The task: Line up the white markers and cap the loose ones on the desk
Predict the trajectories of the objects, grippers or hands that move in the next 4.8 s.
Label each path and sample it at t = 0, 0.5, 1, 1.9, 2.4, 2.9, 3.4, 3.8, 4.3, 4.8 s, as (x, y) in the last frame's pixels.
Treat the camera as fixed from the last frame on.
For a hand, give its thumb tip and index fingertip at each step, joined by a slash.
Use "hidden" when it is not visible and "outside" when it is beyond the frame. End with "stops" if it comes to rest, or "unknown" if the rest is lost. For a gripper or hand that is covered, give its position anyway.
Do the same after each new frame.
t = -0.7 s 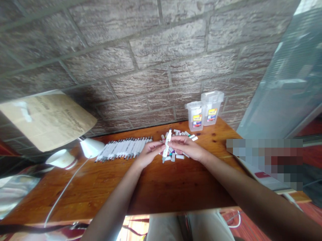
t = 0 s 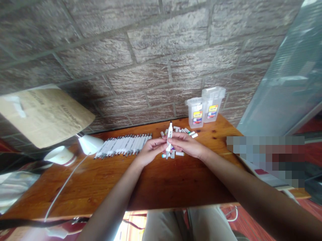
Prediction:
white dual-tip marker: (170, 138) (173, 140) (174, 147) (179, 129) (181, 133) (179, 134) (173, 140) (172, 141) stops
left hand: (168, 147)/(171, 146) (170, 146)/(171, 149) (166, 146)/(168, 135) (158, 138)/(160, 135) (142, 128)/(150, 135) (161, 141)/(162, 133) (171, 149)/(169, 148) stops
right hand: (169, 141)/(165, 143) (170, 135)/(173, 142) (169, 139)/(172, 149) (175, 128)/(175, 135) (178, 130)/(179, 134) (176, 132)/(176, 136) (170, 141)/(169, 144) (169, 143)/(166, 144) stops

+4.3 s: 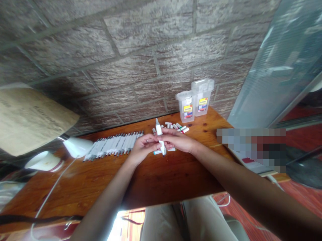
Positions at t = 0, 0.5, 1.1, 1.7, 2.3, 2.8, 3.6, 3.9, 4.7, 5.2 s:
white dual-tip marker: (160, 137) (161, 137) (159, 138) (147, 130) (146, 131) (159, 143) (159, 143) (160, 143) (160, 154) (160, 156)
left hand: (162, 146)/(158, 143) (162, 146)/(159, 143) (162, 148)/(160, 144) (151, 137)/(152, 130) (147, 132)/(152, 132) (160, 144)/(165, 143) (159, 142)/(163, 142) (160, 144)/(164, 142) (161, 162)/(162, 157) (162, 166)/(162, 161)
right hand: (157, 139)/(155, 138) (157, 139)/(155, 139) (157, 143)/(154, 140) (166, 122)/(168, 129) (176, 113)/(181, 125) (158, 136)/(160, 142) (158, 136)/(160, 142) (158, 137)/(161, 142) (161, 153)/(155, 152) (162, 157)/(156, 156)

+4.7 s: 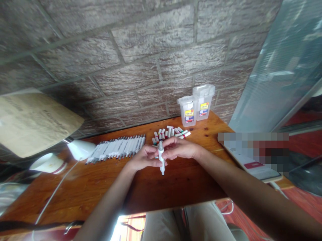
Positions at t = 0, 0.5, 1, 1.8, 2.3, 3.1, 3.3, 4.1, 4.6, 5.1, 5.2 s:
white dual-tip marker: (162, 158) (162, 159) (161, 158) (162, 158) (161, 159) (160, 142) (161, 142) (163, 143) (152, 136) (153, 137) (154, 136)
left hand: (163, 165)/(164, 161) (164, 169)/(164, 165) (163, 168)/(163, 162) (161, 161)/(163, 158) (162, 164)/(162, 159) (161, 143)/(161, 141) (161, 144)/(161, 142) (161, 148)/(164, 139) (153, 138)/(152, 135) (157, 140)/(155, 139) (156, 140)/(155, 138)
right hand: (163, 157)/(157, 156) (164, 161)/(157, 159) (164, 162)/(156, 158) (165, 163)/(156, 159) (165, 164)/(155, 159) (162, 133)/(162, 136) (160, 138)/(159, 138) (162, 131)/(163, 143) (160, 139)/(160, 134) (158, 146)/(156, 141) (158, 146)/(156, 140)

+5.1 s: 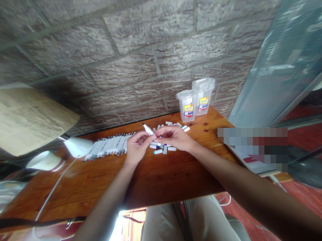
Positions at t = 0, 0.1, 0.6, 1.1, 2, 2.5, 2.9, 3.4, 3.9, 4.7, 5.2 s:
white dual-tip marker: (151, 133) (152, 132) (155, 134) (157, 135) (155, 138) (154, 139) (154, 140) (155, 138) (158, 142) (159, 143) (160, 144)
left hand: (155, 136)/(153, 135) (154, 135)/(153, 134) (155, 139)/(156, 134) (156, 139)/(157, 133) (154, 139)/(156, 143) (155, 143)/(156, 140) (155, 142)/(156, 139) (155, 140)/(156, 139) (158, 142)/(159, 143) (159, 146)/(160, 146) (159, 146)/(161, 147)

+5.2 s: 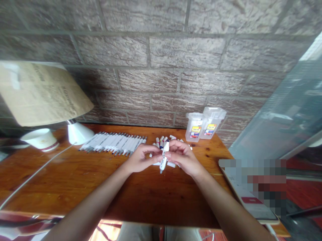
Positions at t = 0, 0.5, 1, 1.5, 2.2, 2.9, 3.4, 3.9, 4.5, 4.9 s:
white dual-tip marker: (165, 156) (168, 149) (174, 145) (174, 143) (173, 146) (174, 146) (174, 146) (175, 142) (174, 143) (184, 139)
white marker cap: hidden hidden hidden hidden hidden hidden hidden (161, 144) (158, 143) (155, 140)
left hand: (163, 157)/(164, 159) (161, 147)/(162, 145) (159, 148)/(160, 150) (163, 155)/(167, 154) (159, 151)/(160, 151) (157, 151)/(159, 150) (159, 152)/(158, 151) (159, 144)/(159, 143) (159, 144)/(159, 142) (159, 143)/(157, 133)
right hand: (165, 154)/(164, 149) (170, 145)/(170, 143) (175, 135)/(174, 140) (174, 135)/(174, 140) (173, 135)/(173, 141) (173, 135)/(172, 140) (173, 135)/(174, 142) (176, 133)/(174, 138) (171, 139)/(171, 138) (177, 134)/(176, 135)

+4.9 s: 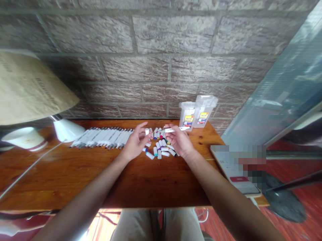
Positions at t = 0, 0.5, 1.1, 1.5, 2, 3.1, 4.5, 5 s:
white marker cap: (147, 132) (151, 135) (151, 136) (152, 135) (151, 135) (153, 136) (154, 138) (155, 138)
left hand: (151, 135)/(149, 125) (154, 139)/(155, 134) (154, 138)/(155, 134) (154, 139)/(154, 134) (153, 138)/(154, 134) (154, 139)/(153, 134) (155, 140)/(155, 138) (155, 140)/(155, 140)
right hand: (169, 125)/(168, 126) (162, 129)/(162, 129) (159, 133)/(158, 132) (166, 128)/(165, 126) (166, 127)/(165, 127) (169, 124)/(169, 134) stops

